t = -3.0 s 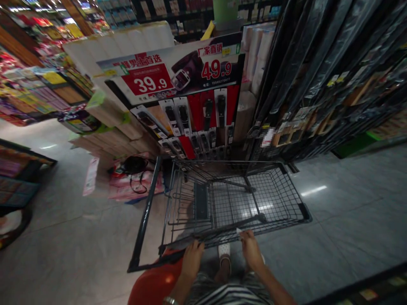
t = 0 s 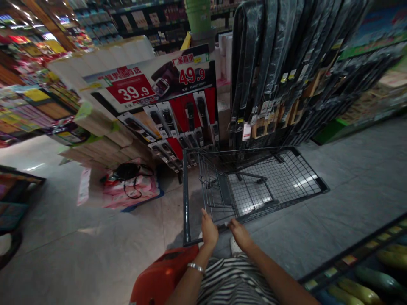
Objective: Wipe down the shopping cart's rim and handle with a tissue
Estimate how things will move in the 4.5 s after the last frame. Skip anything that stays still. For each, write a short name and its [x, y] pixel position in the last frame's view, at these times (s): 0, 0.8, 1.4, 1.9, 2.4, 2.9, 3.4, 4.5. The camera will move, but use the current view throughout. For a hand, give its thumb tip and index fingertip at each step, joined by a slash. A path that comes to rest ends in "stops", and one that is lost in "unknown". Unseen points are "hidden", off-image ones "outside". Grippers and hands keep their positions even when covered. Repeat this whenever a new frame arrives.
black wire shopping cart: [248, 185] [231, 186] [236, 186] [237, 184] [227, 186] [217, 196] [197, 218] [181, 231]
white tissue: [227, 225] [207, 214] [206, 205] [209, 205] [206, 207] [205, 222] [193, 238] [160, 257]
left hand: [216, 216]/[211, 212] [195, 213]/[189, 202] [190, 211]/[183, 199] [196, 209]/[196, 195] [184, 228]/[188, 212] [189, 236]/[186, 228] [176, 246]/[178, 241] [159, 230]/[167, 231]
right hand: [225, 230]/[226, 224] [206, 217]/[203, 215] [206, 209]/[200, 205] [211, 212]/[204, 208] [207, 211]/[202, 207] [205, 225]/[200, 223] [192, 242]/[192, 238] [162, 266]/[156, 260]

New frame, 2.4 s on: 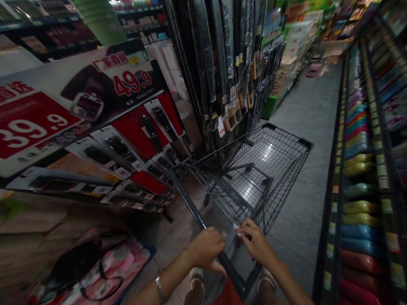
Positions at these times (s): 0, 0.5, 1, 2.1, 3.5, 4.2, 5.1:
black wire shopping cart: [242, 188] [242, 206] [243, 254] [234, 293] outside outside outside
white tissue: [237, 229] [249, 250] [257, 288] outside outside outside outside
left hand: [229, 283]/[219, 253] [244, 288]/[231, 279] outside outside outside outside outside
right hand: [242, 233]/[234, 233] [252, 254]/[245, 257] [260, 295]/[254, 288] outside outside outside outside

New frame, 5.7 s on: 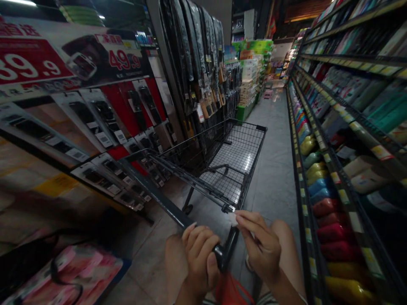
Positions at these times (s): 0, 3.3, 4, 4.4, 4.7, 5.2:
black wire shopping cart: [213, 174] [206, 172] [206, 174] [208, 175] [206, 174] [204, 176]
white tissue: [233, 219] [210, 194] [184, 176] [203, 189] [179, 168] [170, 168]
left hand: [209, 253]/[221, 247] [191, 219]/[197, 217] [164, 193]/[146, 184] [164, 191]/[147, 188] stops
right hand: [241, 225]/[234, 219] [213, 196]/[209, 198] [184, 175]/[183, 176] [204, 187]/[205, 188] [179, 171]/[180, 171] [165, 170]/[168, 165]

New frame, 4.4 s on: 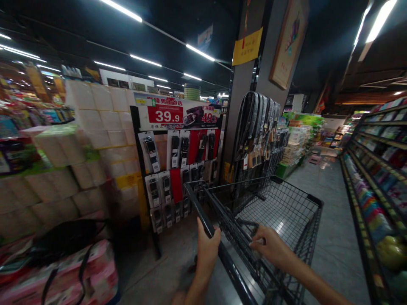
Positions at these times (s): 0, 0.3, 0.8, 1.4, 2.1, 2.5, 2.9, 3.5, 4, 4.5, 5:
black wire shopping cart: [261, 230] [260, 229] [258, 229] [260, 230] [260, 232] [262, 233] [260, 234] [256, 233] [253, 233] [246, 231] [255, 234]
white tissue: [252, 244] [235, 209] [220, 204] [220, 203] [245, 231] [231, 219] [252, 243] [219, 261] [192, 207] [185, 189] [190, 200]
right hand: [254, 243]/[254, 244] [235, 212]/[234, 212] [216, 205]/[219, 201] [217, 202]/[220, 200] [250, 235]/[247, 238] [235, 219]/[233, 223] [257, 244]/[256, 250] [230, 264]/[222, 270] [195, 208]/[190, 210] [181, 195]/[183, 190] [187, 205]/[189, 202]

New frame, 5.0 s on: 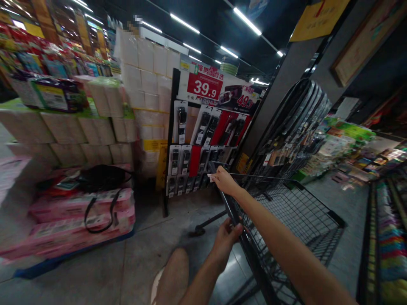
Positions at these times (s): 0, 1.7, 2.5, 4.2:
black wire shopping cart: [279, 229] [290, 235] [289, 233] [295, 243]
white tissue: [212, 177] hidden [236, 203] [296, 237]
left hand: [241, 224]/[241, 220] [260, 238]/[253, 237] [250, 226]/[241, 223] [251, 223]/[242, 226]

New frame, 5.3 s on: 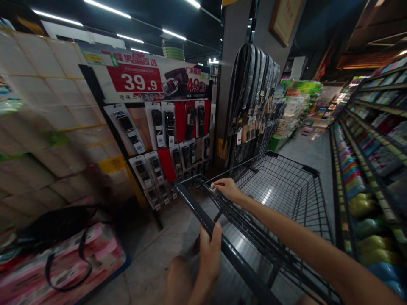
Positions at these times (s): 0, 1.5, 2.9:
black wire shopping cart: [261, 208] [272, 211] hidden
white tissue: [214, 187] [291, 248] [209, 207]
left hand: [218, 223]/[218, 229] [220, 210]/[214, 220] unknown
right hand: [210, 180]/[209, 181] [300, 259]/[292, 258] [210, 217]/[205, 222]

